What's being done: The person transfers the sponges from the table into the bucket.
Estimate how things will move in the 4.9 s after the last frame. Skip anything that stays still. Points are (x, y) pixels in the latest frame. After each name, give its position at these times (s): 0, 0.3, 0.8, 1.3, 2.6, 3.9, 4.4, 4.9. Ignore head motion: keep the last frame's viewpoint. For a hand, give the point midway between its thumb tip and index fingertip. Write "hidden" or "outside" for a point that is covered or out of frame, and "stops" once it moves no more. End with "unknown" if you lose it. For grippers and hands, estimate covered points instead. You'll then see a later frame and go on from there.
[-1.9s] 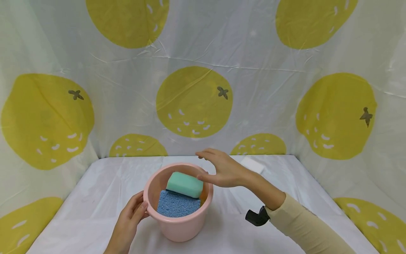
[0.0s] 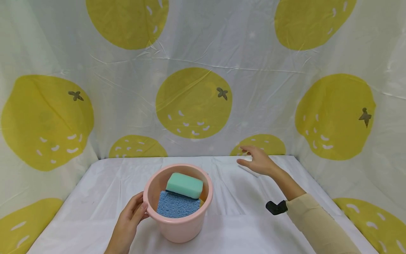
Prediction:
white sponge: (252, 166) (252, 166) (252, 166) (251, 165) (252, 160) (222, 157) (206, 165) (181, 178)
right hand: (243, 155) (249, 156) (256, 162) (259, 169) (259, 164) (229, 161) (213, 168) (188, 181)

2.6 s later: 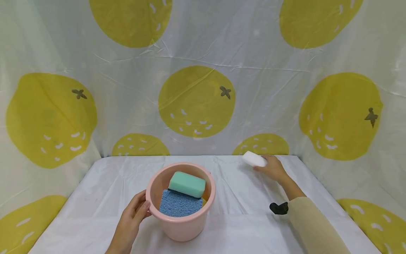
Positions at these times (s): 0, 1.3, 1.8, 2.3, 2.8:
white sponge: (255, 159) (226, 156) (209, 164) (184, 179) hidden
right hand: (262, 163) (232, 160) (216, 168) (191, 181) unknown

